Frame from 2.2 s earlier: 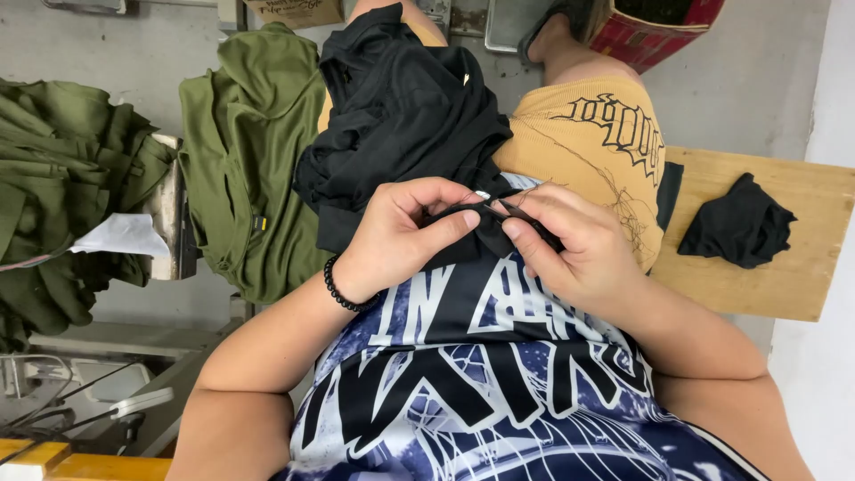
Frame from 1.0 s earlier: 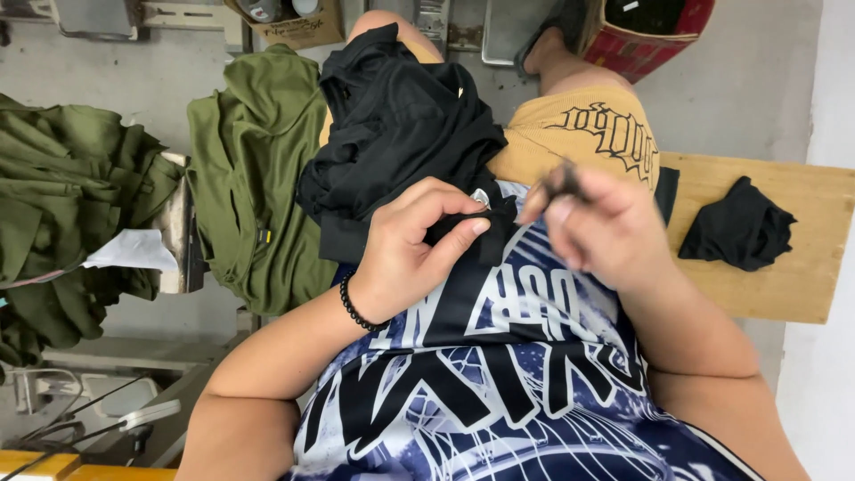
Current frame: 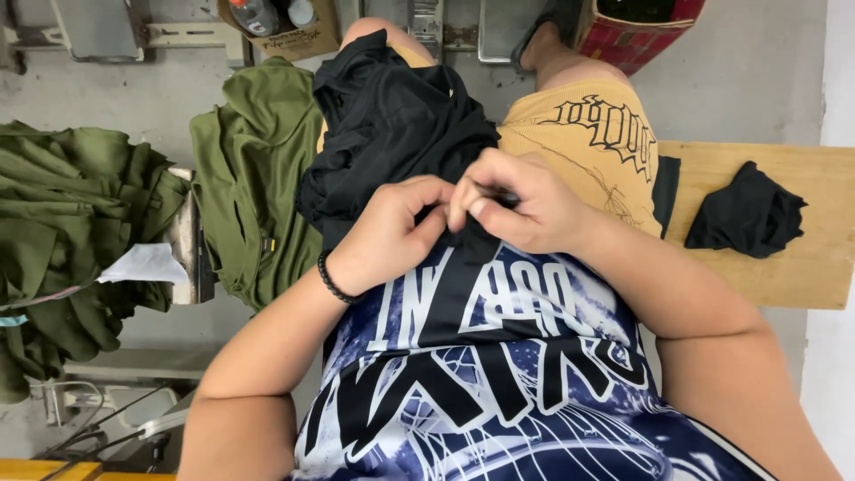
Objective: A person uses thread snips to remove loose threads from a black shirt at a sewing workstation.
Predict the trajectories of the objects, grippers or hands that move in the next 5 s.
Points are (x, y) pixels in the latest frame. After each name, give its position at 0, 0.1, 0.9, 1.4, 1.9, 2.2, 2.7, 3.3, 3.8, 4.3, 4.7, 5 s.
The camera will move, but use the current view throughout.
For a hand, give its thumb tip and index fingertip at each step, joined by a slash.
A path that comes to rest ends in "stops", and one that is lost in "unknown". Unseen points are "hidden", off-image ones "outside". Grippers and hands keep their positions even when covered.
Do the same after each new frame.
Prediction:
black thread snips: (497, 195) (493, 187) (518, 176) (516, 187) (519, 169) (528, 199) (510, 185) (512, 223) (510, 221) (521, 224) (527, 202) (519, 210)
left hand: (445, 207)/(464, 210) (449, 201)/(465, 207) (455, 221)/(442, 202) (438, 211)/(445, 209) (441, 214)/(450, 207) (442, 207)/(451, 201) (460, 219)/(466, 204) (456, 218)/(465, 204) (459, 219)/(466, 201) (470, 225)/(473, 209) stops
right hand: (458, 199)/(452, 207) (461, 197)/(465, 208) (471, 198)/(463, 178) (476, 200)/(484, 210) (488, 170)/(472, 161) (498, 207)/(493, 169) (467, 221)/(473, 152) (496, 227)/(483, 205) (492, 218)/(482, 206) (515, 193)/(513, 213) (509, 217)/(494, 206) (493, 219)/(492, 215)

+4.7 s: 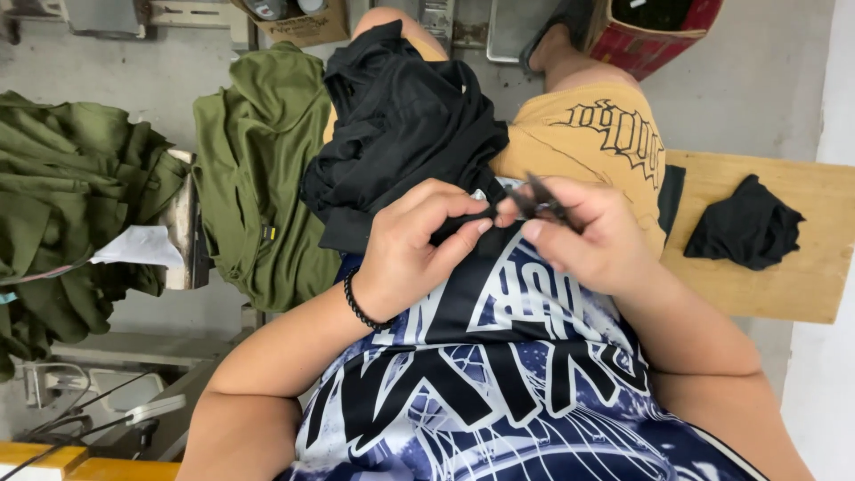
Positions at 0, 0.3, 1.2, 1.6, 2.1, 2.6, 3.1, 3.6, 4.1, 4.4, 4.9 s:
black thread snips: (544, 206) (534, 213) (532, 168) (514, 177) (551, 149) (548, 172) (545, 176) (562, 163) (537, 205) (521, 225) (580, 198)
left hand: (483, 222)/(484, 206) (485, 228)/(487, 211) (456, 206)/(452, 214) (487, 225)/(488, 211) (459, 218)/(444, 193) (476, 240)/(459, 193) (472, 231)/(459, 189) (453, 227)/(456, 190) (469, 219)/(472, 208) (468, 217)/(474, 207) (462, 210)/(474, 203)
right hand: (525, 219)/(509, 207) (507, 221)/(506, 217) (496, 188)/(496, 193) (492, 185)/(489, 189) (507, 159)/(504, 150) (504, 170)/(502, 184) (488, 237)/(516, 192) (508, 203)/(535, 185) (554, 202)/(530, 199) (500, 223)/(493, 206) (588, 173)/(562, 180)

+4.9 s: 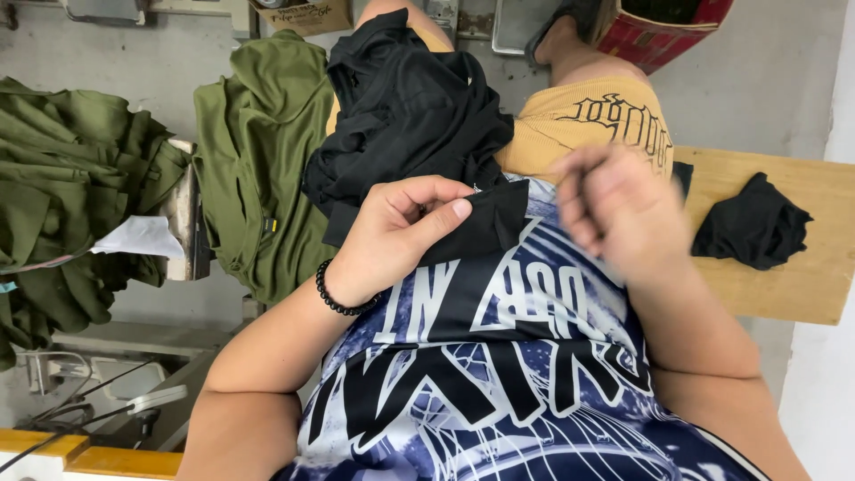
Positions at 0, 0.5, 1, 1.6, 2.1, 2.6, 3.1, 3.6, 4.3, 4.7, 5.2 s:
black thread snips: (588, 194) (533, 216) (533, 214) (520, 202) (541, 189) (579, 199) (558, 177) (579, 136) (528, 218) stops
left hand: (466, 204)/(479, 197) (469, 208)/(479, 194) (474, 208)/(485, 196) (487, 207)/(493, 200) (497, 198)/(496, 196) (491, 205)/(485, 198) (497, 220)/(520, 204) (499, 222)/(511, 188) (466, 202)/(471, 197) (463, 196)/(474, 192) (470, 200)/(480, 194)
right hand: (597, 167)/(570, 174) (519, 213)/(507, 203) (513, 208)/(505, 203) (511, 200)/(511, 235) (542, 162)/(528, 188) (534, 209)/(550, 187) (530, 208)/(528, 211) (542, 165)/(545, 173) (512, 219)/(498, 203) stops

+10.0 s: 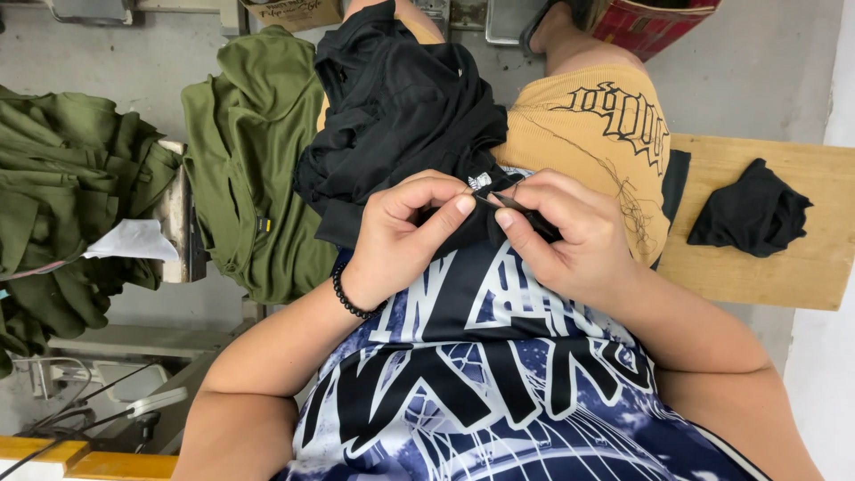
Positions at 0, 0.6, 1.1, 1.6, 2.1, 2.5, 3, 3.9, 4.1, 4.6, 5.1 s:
black shirt: (402, 128) (388, 137) (384, 140) (385, 136) (383, 135) (385, 134) (389, 133) (394, 132) stops
black thread snips: (521, 212) (521, 196) (573, 173) (537, 175) (530, 233) (525, 222) (527, 221) (532, 233) (563, 207) (540, 209) (546, 210)
left hand: (468, 198)/(478, 197) (476, 198)/(478, 199) (481, 203)/(485, 205) (477, 207)/(491, 212) (467, 192)/(485, 196) (469, 192)/(486, 196) (473, 193)/(487, 196) (487, 203)/(491, 203) (486, 204)/(489, 205) (494, 215)/(499, 215) (489, 214)/(487, 190)
right hand: (500, 205)/(497, 208) (515, 184)/(514, 205) (572, 147)/(557, 176) (510, 180)/(508, 203) (509, 228)/(500, 211) (508, 216)/(497, 202) (508, 212)/(499, 203) (521, 217)/(514, 235) (559, 186)/(543, 205) (515, 202)/(515, 208) (506, 218)/(506, 200)

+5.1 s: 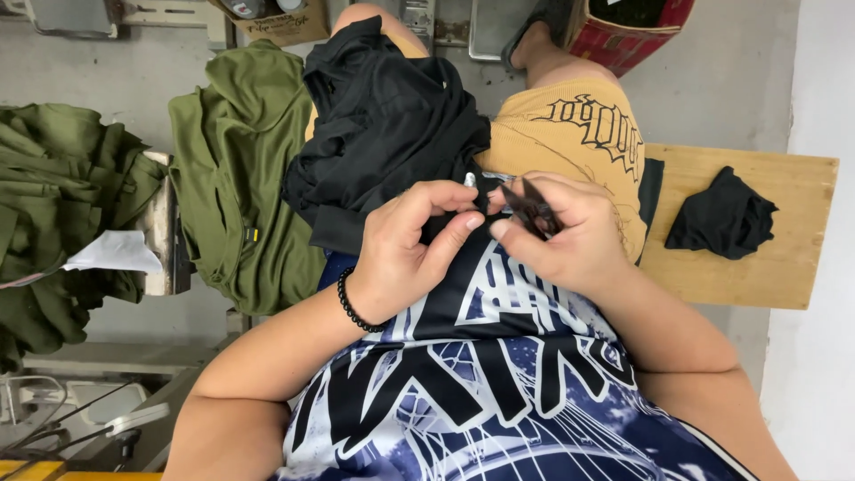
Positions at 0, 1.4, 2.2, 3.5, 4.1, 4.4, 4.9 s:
black thread snips: (530, 210) (570, 91) (517, 113) (492, 210) (509, 161) (498, 158) (501, 149)
left hand: (476, 214)/(474, 191) (456, 227)/(445, 190) (395, 188)/(388, 150) (412, 189)/(418, 187) (383, 180)/(400, 178) (382, 191)/(395, 186) (421, 204)/(428, 199)
right hand: (492, 218)/(492, 201) (564, 85)/(548, 115) (463, 157)/(474, 135) (493, 220)/(479, 208) (477, 189)/(481, 178) (467, 165)/(478, 182) (470, 148)/(473, 170)

